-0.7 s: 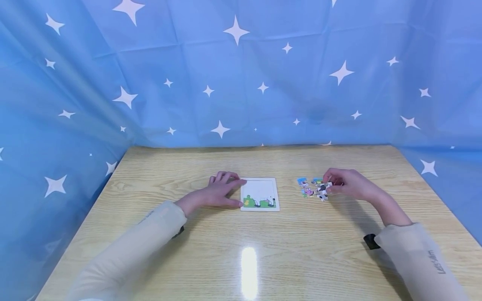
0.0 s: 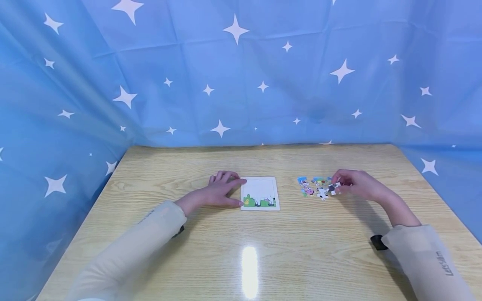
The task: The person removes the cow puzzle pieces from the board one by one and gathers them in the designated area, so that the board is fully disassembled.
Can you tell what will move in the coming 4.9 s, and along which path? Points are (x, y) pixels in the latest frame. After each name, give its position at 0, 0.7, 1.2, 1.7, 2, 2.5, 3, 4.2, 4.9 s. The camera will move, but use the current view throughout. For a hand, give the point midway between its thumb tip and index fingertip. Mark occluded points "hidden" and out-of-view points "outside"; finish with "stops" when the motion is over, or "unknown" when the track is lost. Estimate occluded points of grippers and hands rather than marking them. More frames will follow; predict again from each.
right hand: (339, 188) (342, 191) (343, 192) (342, 193) (336, 193) (325, 192) (313, 193) (284, 198) (271, 199)

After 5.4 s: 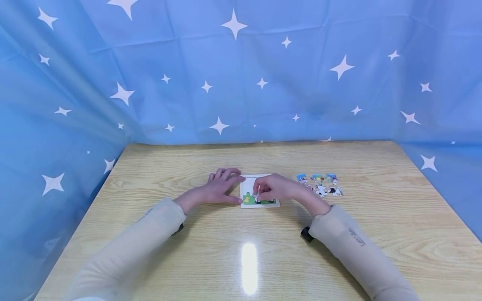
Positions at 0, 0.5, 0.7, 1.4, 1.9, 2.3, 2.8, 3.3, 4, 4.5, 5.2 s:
green puzzle piece with yellow flower: (249, 199) (249, 199) (249, 199) (249, 199) (248, 199) (248, 198) (248, 198) (257, 198) (276, 197) (290, 195) (303, 198)
right hand: (263, 198) (257, 199) (256, 200) (255, 200) (254, 200) (255, 199) (256, 195) (263, 196) (283, 195) (296, 193) (309, 195)

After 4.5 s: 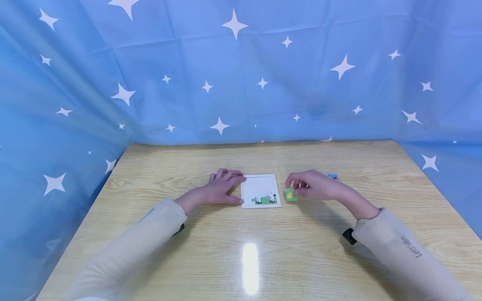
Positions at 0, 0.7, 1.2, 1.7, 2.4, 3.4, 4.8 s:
green puzzle piece with yellow flower: (291, 195) (304, 197) (312, 199) (315, 200) stops
right hand: (297, 192) (310, 195) (318, 194) (321, 194) (320, 195) (315, 198) (287, 195)

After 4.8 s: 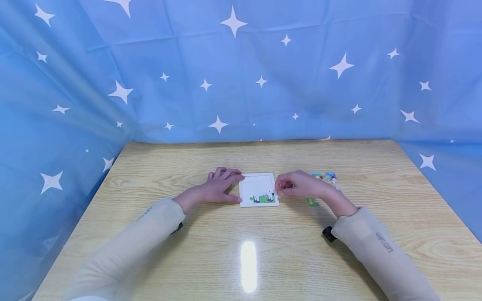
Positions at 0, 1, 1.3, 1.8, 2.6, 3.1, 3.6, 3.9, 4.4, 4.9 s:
green puzzle piece with cow front legs: (261, 198) (261, 198) (261, 198) (261, 198) (258, 198) (258, 199) (262, 200) (269, 200) (280, 199) (292, 199)
right hand: (285, 194) (271, 198) (268, 200) (268, 201) (268, 200) (268, 198) (271, 197) (276, 196) (288, 195) (300, 195)

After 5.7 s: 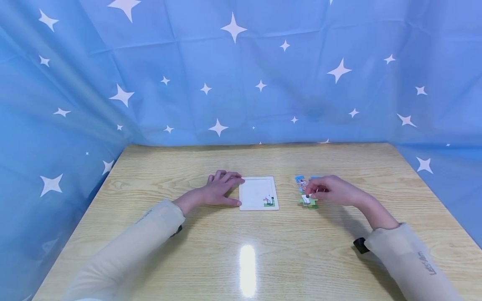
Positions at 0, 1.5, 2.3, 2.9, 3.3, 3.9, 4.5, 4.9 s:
green puzzle piece with cow front legs: (307, 201) (326, 203) (328, 205) stops
right hand: (315, 197) (334, 198) (336, 201) (336, 202) (336, 203) (328, 202) (314, 202) (306, 200)

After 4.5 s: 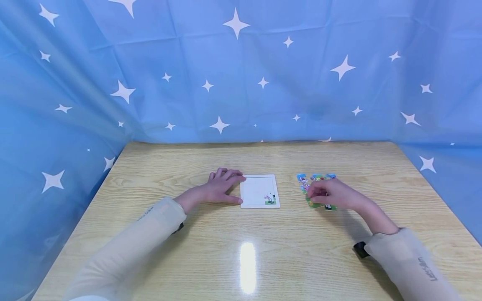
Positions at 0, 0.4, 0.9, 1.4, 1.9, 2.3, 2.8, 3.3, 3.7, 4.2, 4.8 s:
corner puzzle piece with cow hind legs and tail: (270, 199) (270, 199) (270, 199) (270, 199) (270, 199) (270, 199) (270, 199) (269, 198) (270, 198) (280, 198) (296, 197)
right hand: (316, 201) (308, 199) (297, 199) (288, 198) (279, 198) (276, 198) (276, 199) (276, 198) (277, 194) (286, 193) (302, 192)

